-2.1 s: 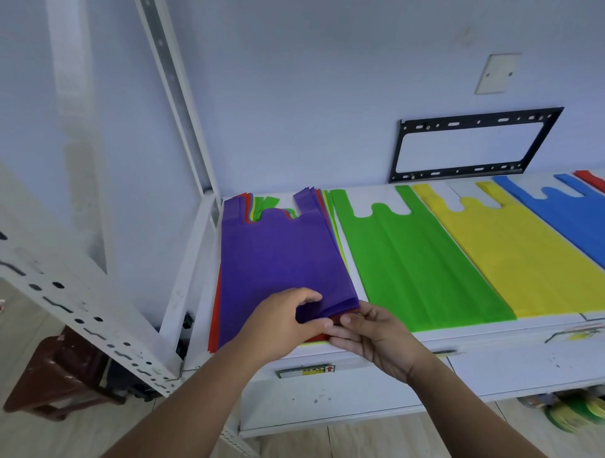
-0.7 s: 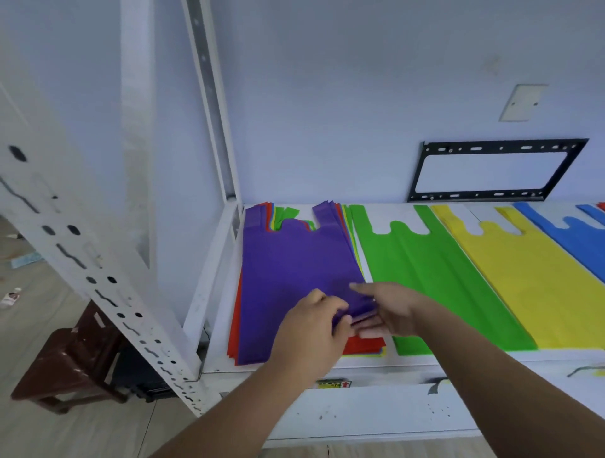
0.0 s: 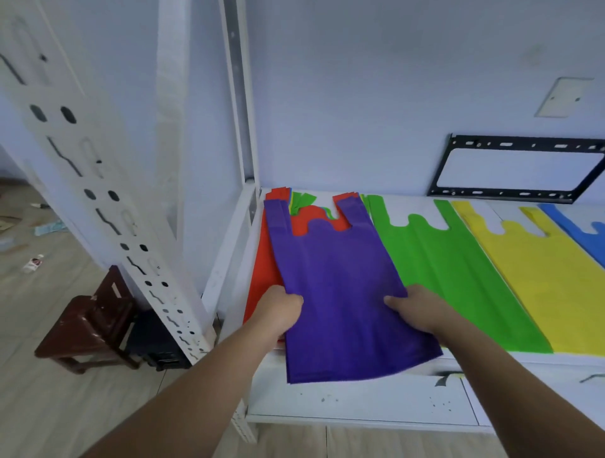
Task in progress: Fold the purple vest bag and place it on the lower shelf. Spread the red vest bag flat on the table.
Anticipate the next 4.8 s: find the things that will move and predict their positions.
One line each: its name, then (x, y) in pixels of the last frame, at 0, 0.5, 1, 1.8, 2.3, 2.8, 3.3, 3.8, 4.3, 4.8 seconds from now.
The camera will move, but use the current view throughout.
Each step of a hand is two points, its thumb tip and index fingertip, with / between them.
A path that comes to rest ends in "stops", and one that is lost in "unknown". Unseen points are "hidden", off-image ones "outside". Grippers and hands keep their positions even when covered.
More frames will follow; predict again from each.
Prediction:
purple vest bag: (340, 293) (401, 388) outside (331, 377) (335, 420) (326, 361) (335, 391) stops
red vest bag: (266, 269) (266, 269) (266, 269) (266, 269) (266, 269) (266, 269) (266, 269) (266, 269) (266, 269) (356, 299)
left hand: (298, 298)/(306, 302) (338, 388)/(347, 389) outside (297, 381)/(296, 387) outside (299, 394)/(293, 391) (317, 441)/(298, 417) (346, 385)/(320, 365) (305, 313)/(259, 278) (270, 299)/(260, 320)
right hand: (385, 298)/(391, 313) (463, 417)/(460, 433) outside (367, 393)/(365, 408) outside (359, 394)/(364, 393) (368, 445)/(378, 417) (396, 389)/(412, 388) (402, 313)/(390, 304) (412, 314)/(399, 305)

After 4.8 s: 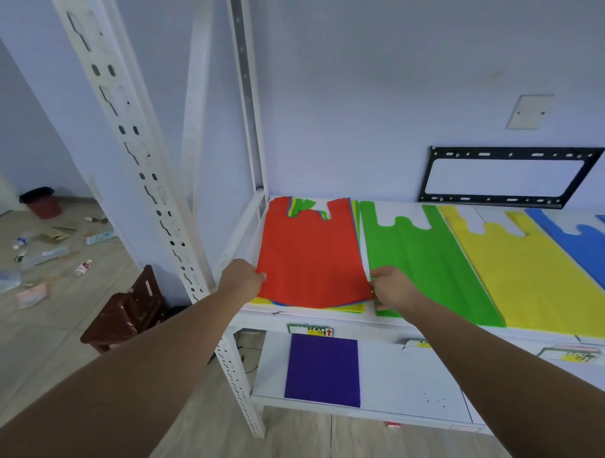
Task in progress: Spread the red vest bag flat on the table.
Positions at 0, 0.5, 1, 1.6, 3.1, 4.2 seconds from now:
red vest bag: (312, 256) (309, 257) (309, 255) (309, 258) (302, 247) (302, 245)
left hand: (263, 273)/(253, 286) (248, 276)/(252, 275) (253, 280)/(260, 275) (255, 278)/(247, 266) (319, 282)/(319, 285) (327, 289)/(329, 273)
right hand: (377, 287)/(370, 283) (383, 288)/(365, 286) (383, 289)/(383, 289) (375, 282)/(371, 291) (361, 280)/(359, 287) (346, 281)/(345, 292)

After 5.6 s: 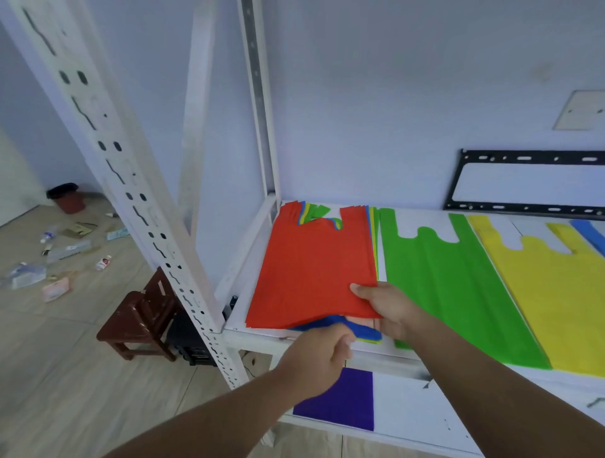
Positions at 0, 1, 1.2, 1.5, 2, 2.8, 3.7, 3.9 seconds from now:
red vest bag: (315, 267) (363, 312) (370, 325) (418, 244) (475, 212) (478, 233) outside outside
left hand: (345, 337)/(351, 342) (324, 299)/(326, 308) (332, 302)/(333, 312) (385, 229)/(380, 242) (451, 194)/(446, 194) (444, 225)/(439, 228) outside outside
right hand: (348, 290)/(344, 292) (404, 332)/(399, 337) (409, 322)/(410, 340) (461, 246)/(456, 260) (530, 201)/(520, 202) (527, 235)/(515, 245) outside outside

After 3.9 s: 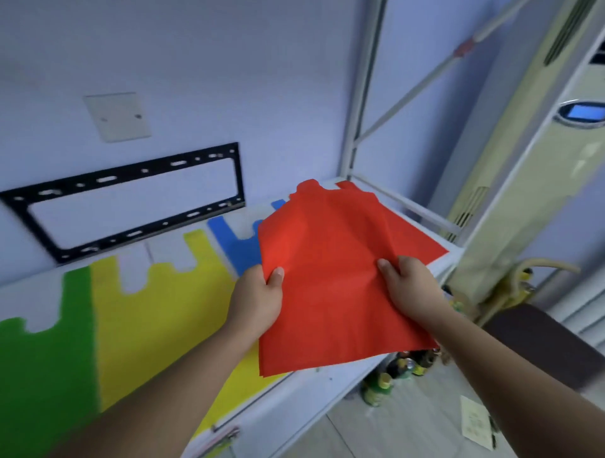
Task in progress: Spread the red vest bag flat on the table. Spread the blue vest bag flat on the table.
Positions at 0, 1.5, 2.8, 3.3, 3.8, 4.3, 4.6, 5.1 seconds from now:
red vest bag: (333, 279) (432, 202) hidden hidden hidden hidden hidden hidden
left hand: (278, 264)/(278, 280) (353, 235)/(353, 246) outside outside outside outside outside outside
right hand: (382, 258)/(396, 280) (409, 214)/(411, 218) outside outside outside outside outside outside

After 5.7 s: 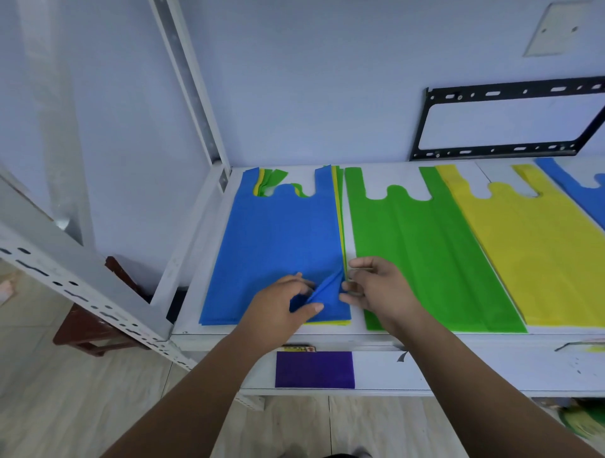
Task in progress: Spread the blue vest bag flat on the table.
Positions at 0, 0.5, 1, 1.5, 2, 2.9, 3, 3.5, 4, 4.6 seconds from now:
blue vest bag: (279, 248) (278, 247) (278, 248) (277, 248) (284, 241) (352, 241) (383, 244) outside outside outside
left hand: (320, 303)/(312, 302) (306, 284)/(302, 251) (323, 301)/(317, 289) (316, 292)/(306, 295) (293, 298)/(298, 294) (304, 241)/(310, 245) (334, 241)/(340, 242) (569, 267)/(554, 288) outside outside
right hand: (352, 273)/(348, 268) (353, 276)/(346, 282) (347, 265)/(342, 266) (328, 259)/(319, 290) (324, 257)/(319, 255) (406, 259)/(405, 279) (445, 265)/(438, 286) outside outside outside

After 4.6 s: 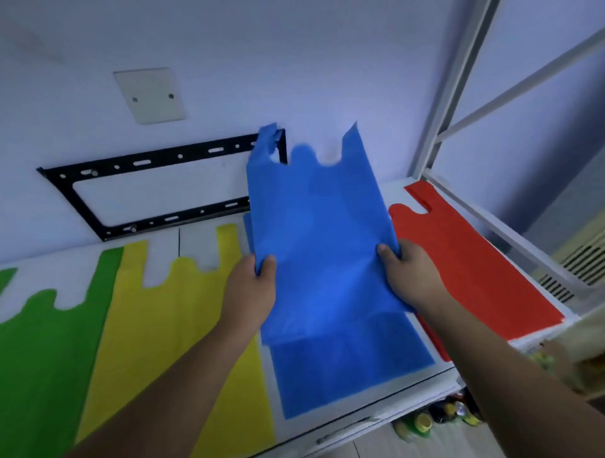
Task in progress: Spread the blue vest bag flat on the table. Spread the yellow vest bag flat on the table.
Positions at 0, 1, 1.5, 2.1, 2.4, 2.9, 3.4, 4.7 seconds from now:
left hand: (269, 254)/(262, 281) (269, 318)/(246, 299) outside outside outside outside outside outside
right hand: (382, 243)/(386, 264) (349, 282)/(359, 252) (104, 430)/(123, 369) outside outside outside outside outside

